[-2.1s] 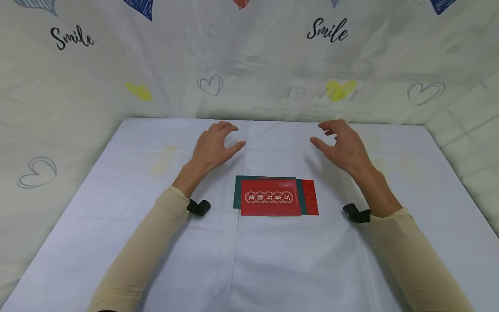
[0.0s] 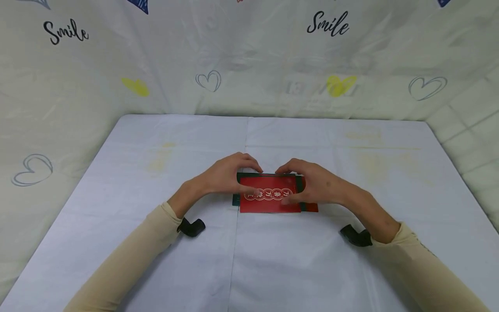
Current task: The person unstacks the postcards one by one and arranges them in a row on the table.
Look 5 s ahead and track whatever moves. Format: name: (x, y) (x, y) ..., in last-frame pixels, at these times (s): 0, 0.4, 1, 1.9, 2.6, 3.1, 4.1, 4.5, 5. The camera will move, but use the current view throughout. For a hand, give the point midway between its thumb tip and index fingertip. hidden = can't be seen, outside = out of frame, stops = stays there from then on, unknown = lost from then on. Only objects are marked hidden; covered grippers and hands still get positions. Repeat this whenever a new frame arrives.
red postcard with white circle lettering: (270, 194) (270, 194) (270, 194) (268, 180) (264, 173) (262, 168) (255, 160) (254, 156) (251, 154)
left hand: (267, 184) (265, 188) (265, 193) (264, 180) (259, 172) (254, 168) (246, 161) (242, 157) (239, 154)
right hand: (286, 189) (283, 195) (284, 195) (285, 182) (285, 176) (284, 171) (282, 159) (281, 156) (279, 153)

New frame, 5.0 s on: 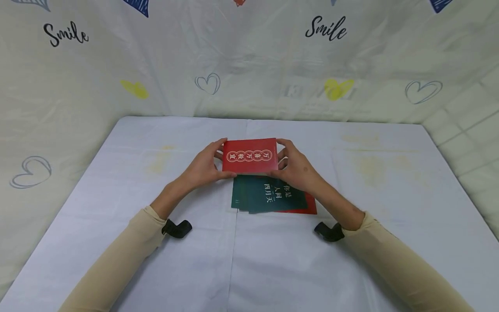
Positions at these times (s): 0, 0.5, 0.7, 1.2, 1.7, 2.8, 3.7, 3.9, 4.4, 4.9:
red postcard with white circle lettering: (250, 156) (246, 152) (245, 150) (238, 146) (234, 144) (219, 139) (208, 139) (204, 139) (196, 139) (190, 140)
left hand: (238, 156) (233, 152) (232, 150) (225, 147) (220, 143) (206, 136) (195, 138) (192, 137) (184, 138) (176, 139)
right hand: (278, 156) (274, 153) (272, 152) (266, 148) (261, 146) (247, 146) (236, 149) (233, 150) (224, 152) (218, 153)

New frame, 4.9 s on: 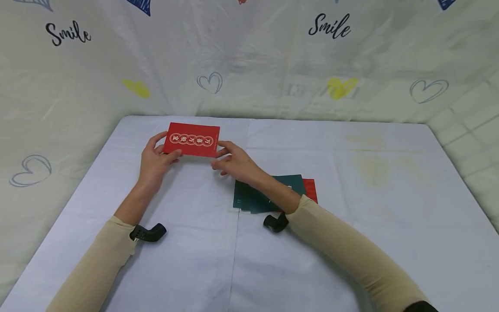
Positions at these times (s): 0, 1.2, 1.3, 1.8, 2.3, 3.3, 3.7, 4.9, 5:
red postcard with white circle lettering: (192, 140) (178, 142) (177, 142) (169, 143) (166, 144) (156, 150) (153, 151) (139, 153) (138, 152)
left hand: (178, 139) (164, 140) (163, 140) (156, 141) (152, 141) (142, 149) (139, 150) (124, 154) (124, 154)
right hand: (219, 152) (205, 155) (205, 156) (197, 157) (193, 158) (183, 165) (179, 167) (162, 172) (162, 172)

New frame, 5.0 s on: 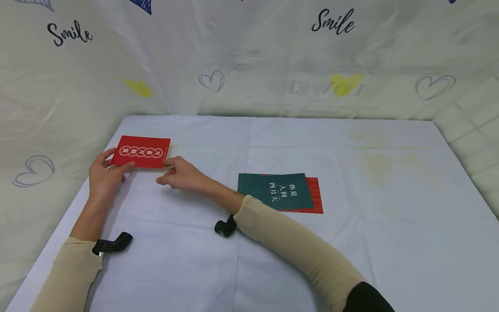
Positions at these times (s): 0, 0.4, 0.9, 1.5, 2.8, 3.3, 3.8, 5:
left hand: (127, 153) (126, 154) (123, 159) (121, 160) (127, 154) (150, 145) (170, 144) (202, 151)
right hand: (165, 171) (164, 172) (158, 178) (156, 177) (172, 161) (191, 154) (208, 148) (249, 147)

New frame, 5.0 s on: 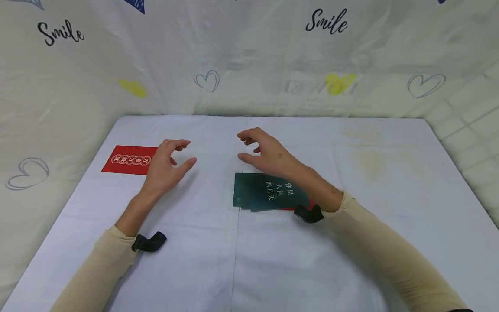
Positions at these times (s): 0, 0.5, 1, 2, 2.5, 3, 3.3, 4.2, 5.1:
dark green postcard with white Chinese text: (279, 192) (279, 192) (279, 192) (279, 192) (279, 192) (279, 192) (279, 191) (278, 192) (276, 181)
left hand: (198, 151) (211, 155) (223, 159) (247, 171) (258, 185) (261, 192) (261, 193) (259, 193) (260, 183)
right hand: (245, 147) (262, 147) (276, 147) (290, 157) (292, 174) (293, 186) (292, 189) (291, 190) (291, 181)

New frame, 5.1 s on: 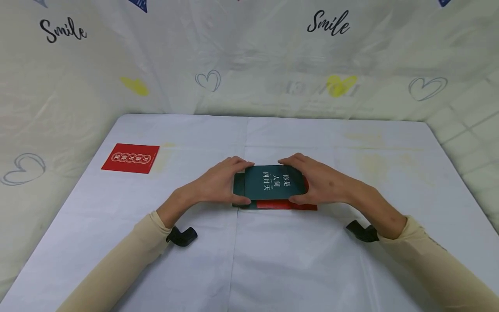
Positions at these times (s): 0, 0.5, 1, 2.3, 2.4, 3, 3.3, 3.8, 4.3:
dark green postcard with white Chinese text: (275, 182) (273, 179) (269, 170) (254, 149) (254, 150) (245, 148) (240, 147) (235, 148) (226, 148)
left hand: (259, 184) (258, 179) (253, 172) (237, 151) (237, 151) (228, 152) (224, 152) (218, 152) (209, 152)
right hand: (291, 182) (290, 181) (288, 172) (282, 149) (281, 150) (272, 150) (269, 150) (263, 151) (254, 152)

